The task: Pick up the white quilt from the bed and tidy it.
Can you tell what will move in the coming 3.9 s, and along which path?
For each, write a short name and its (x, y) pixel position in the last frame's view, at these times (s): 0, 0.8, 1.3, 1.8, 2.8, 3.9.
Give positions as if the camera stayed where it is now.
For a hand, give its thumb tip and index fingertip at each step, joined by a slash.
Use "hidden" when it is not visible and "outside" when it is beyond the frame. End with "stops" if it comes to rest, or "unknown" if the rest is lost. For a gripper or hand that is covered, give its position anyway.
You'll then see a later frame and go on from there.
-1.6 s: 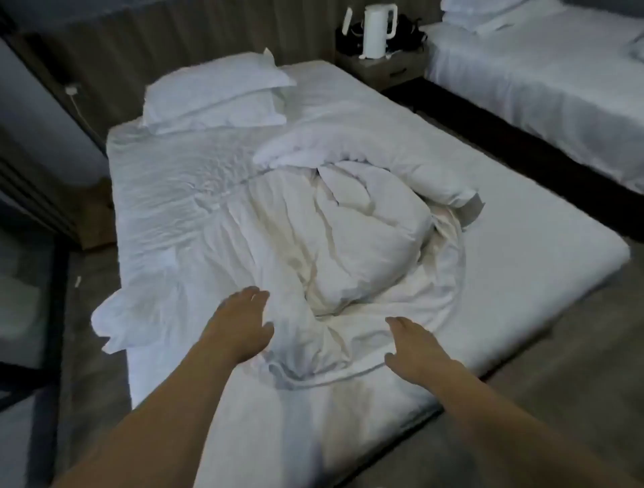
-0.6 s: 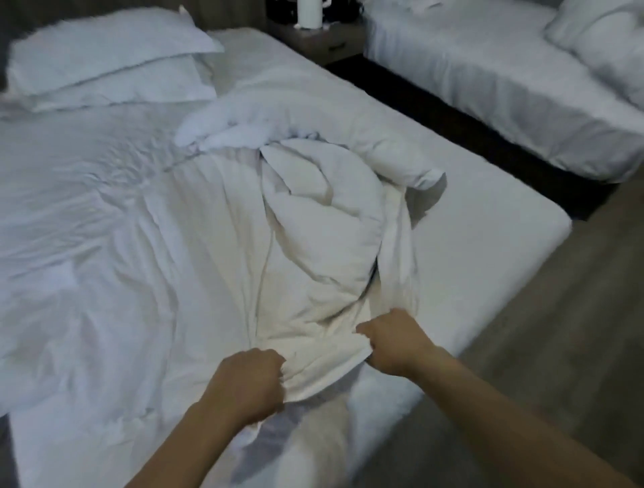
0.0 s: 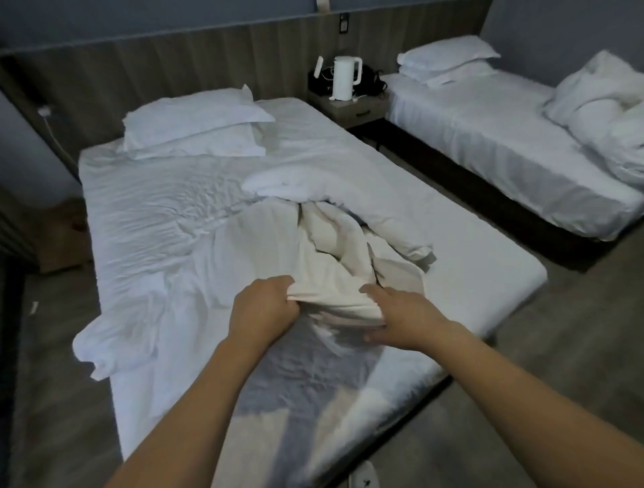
white quilt: (292, 252) (272, 244) (236, 249) (208, 254) (227, 274) (211, 279)
left hand: (285, 302)/(285, 303) (264, 298)/(263, 279) (127, 238)/(131, 234) (87, 294)/(113, 291) (137, 271)/(147, 275) (173, 250)/(185, 249)
right hand: (364, 331)/(362, 295) (307, 305)/(303, 292) (222, 312)/(247, 266) (148, 326)/(151, 318) (149, 298)/(175, 294) (140, 325)/(197, 306)

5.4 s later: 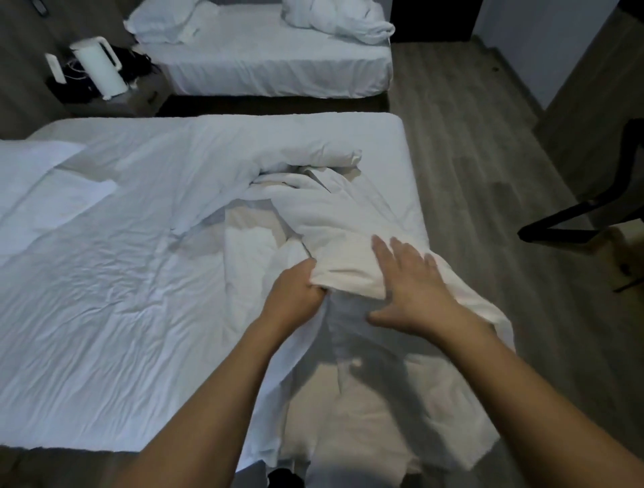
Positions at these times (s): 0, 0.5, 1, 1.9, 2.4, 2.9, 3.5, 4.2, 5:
white quilt: (337, 272) (311, 279) (259, 259) (175, 276) (127, 275) outside (216, 276) stops
left hand: (324, 275)/(324, 280) (228, 301)/(225, 304) (165, 326)/(147, 305) outside outside outside outside outside (173, 366)/(172, 373)
right hand: (371, 313)/(381, 241) (378, 247)/(382, 252) (222, 269)/(221, 269) (14, 331)/(24, 326) outside outside outside outside/(40, 357) (259, 408)/(287, 388)

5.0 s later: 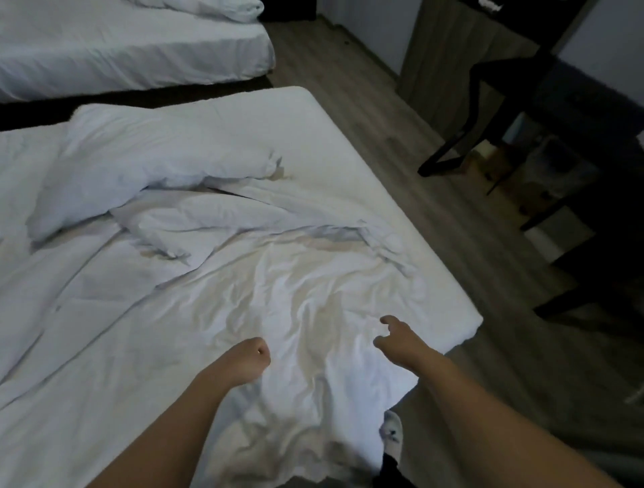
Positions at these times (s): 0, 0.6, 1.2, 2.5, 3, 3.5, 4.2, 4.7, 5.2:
white quilt: (201, 277) (235, 289) (223, 288) (239, 281) (239, 281) (238, 270) (274, 213) (268, 226) (265, 229)
left hand: (264, 353)/(266, 361) (388, 349)/(369, 344) (429, 277)/(432, 281) (431, 174)/(434, 177) (379, 143)/(375, 149) (314, 178)/(303, 201) (356, 113)/(350, 123) (325, 125)/(315, 146) (307, 132)/(312, 129)
right hand: (377, 336)/(381, 316) (414, 306)/(426, 301) (454, 199)/(446, 190) (462, 134)/(444, 135) (395, 98)/(378, 102) (339, 114)/(328, 117) (316, 116)/(321, 114) (298, 91)/(288, 97) (280, 128)/(275, 132)

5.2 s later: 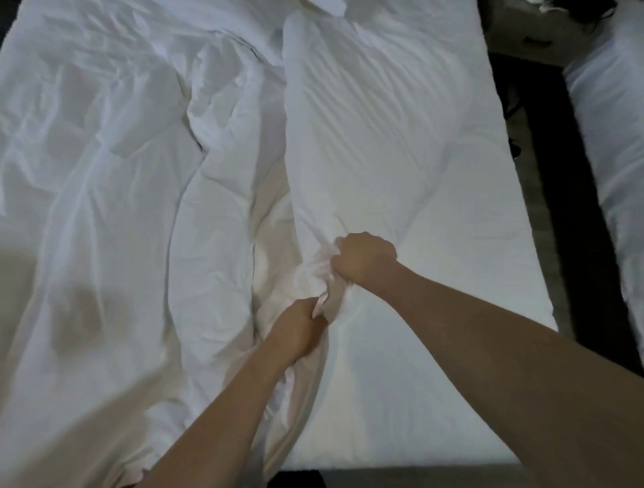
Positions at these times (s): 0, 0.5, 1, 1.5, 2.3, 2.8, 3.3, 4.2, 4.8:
white quilt: (211, 201) (227, 212) (245, 195) (248, 267) (296, 214) (302, 191) (335, 224) (623, 362) (620, 338)
left hand: (322, 314)/(321, 325) (364, 447)/(331, 442) (359, 306)/(327, 291) outside (477, 273)/(481, 257) (626, 246)/outside (642, 274)/(630, 265) outside outside
right hand: (340, 256)/(344, 250) (509, 184)/(508, 195) (501, 334)/(501, 339) (432, 326)/(463, 280) (574, 393)/(578, 421) outside outside/(620, 401) outside outside

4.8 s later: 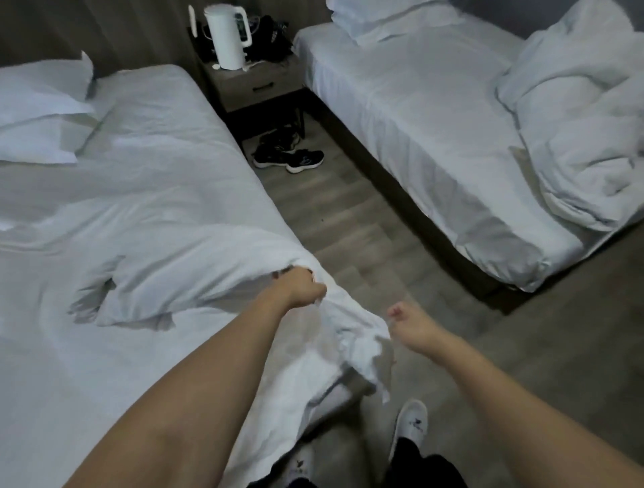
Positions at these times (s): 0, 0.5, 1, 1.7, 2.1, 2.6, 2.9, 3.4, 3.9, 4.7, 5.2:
white quilt: (141, 312) (139, 316) (161, 262) (169, 267) (166, 256) (136, 274) (126, 324) (159, 322) (139, 244) (141, 247) (131, 244)
left hand: (324, 290)/(312, 301) (275, 267)/(281, 276) (296, 190)/(288, 187) (275, 209)/(257, 221) (235, 180)/(227, 174) (227, 199)/(226, 198) (230, 280)/(214, 296) (240, 250)/(230, 272) (224, 150)/(219, 156) (225, 148)/(193, 159) (205, 121)/(208, 123)
right hand: (397, 328)/(391, 323) (342, 242)/(328, 235) (337, 142)/(316, 136) (272, 166)/(262, 169) (266, 180)/(260, 181) (266, 173)/(263, 180) (237, 199)/(226, 207) (245, 194)/(251, 196) (200, 125)/(196, 131) (201, 120)/(205, 119) (220, 145)/(215, 147)

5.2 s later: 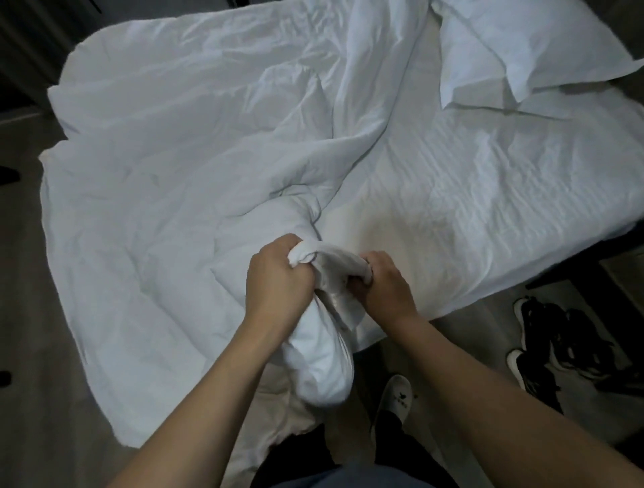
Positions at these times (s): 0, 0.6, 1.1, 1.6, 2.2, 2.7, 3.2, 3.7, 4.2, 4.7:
white quilt: (211, 191) (210, 192) (213, 181) (210, 183) (226, 196) (297, 169) (307, 177) (406, 125) (470, 96) (434, 146)
left hand: (297, 263)/(303, 267) (220, 253)/(226, 258) (235, 229)/(244, 232) (337, 230)/(335, 216) (377, 219)/(375, 223) (443, 190)/(416, 174) (485, 178)/(481, 186) (592, 213)/(580, 215) (596, 146)/(584, 154) (491, 172)/(483, 171)
right hand: (346, 277)/(354, 268) (352, 254)/(346, 242) (357, 256)/(364, 252) (406, 215)/(397, 209) (406, 249)/(418, 236) (596, 129)/(605, 134) (499, 247)/(492, 222) outside outside (536, 170)/(531, 157)

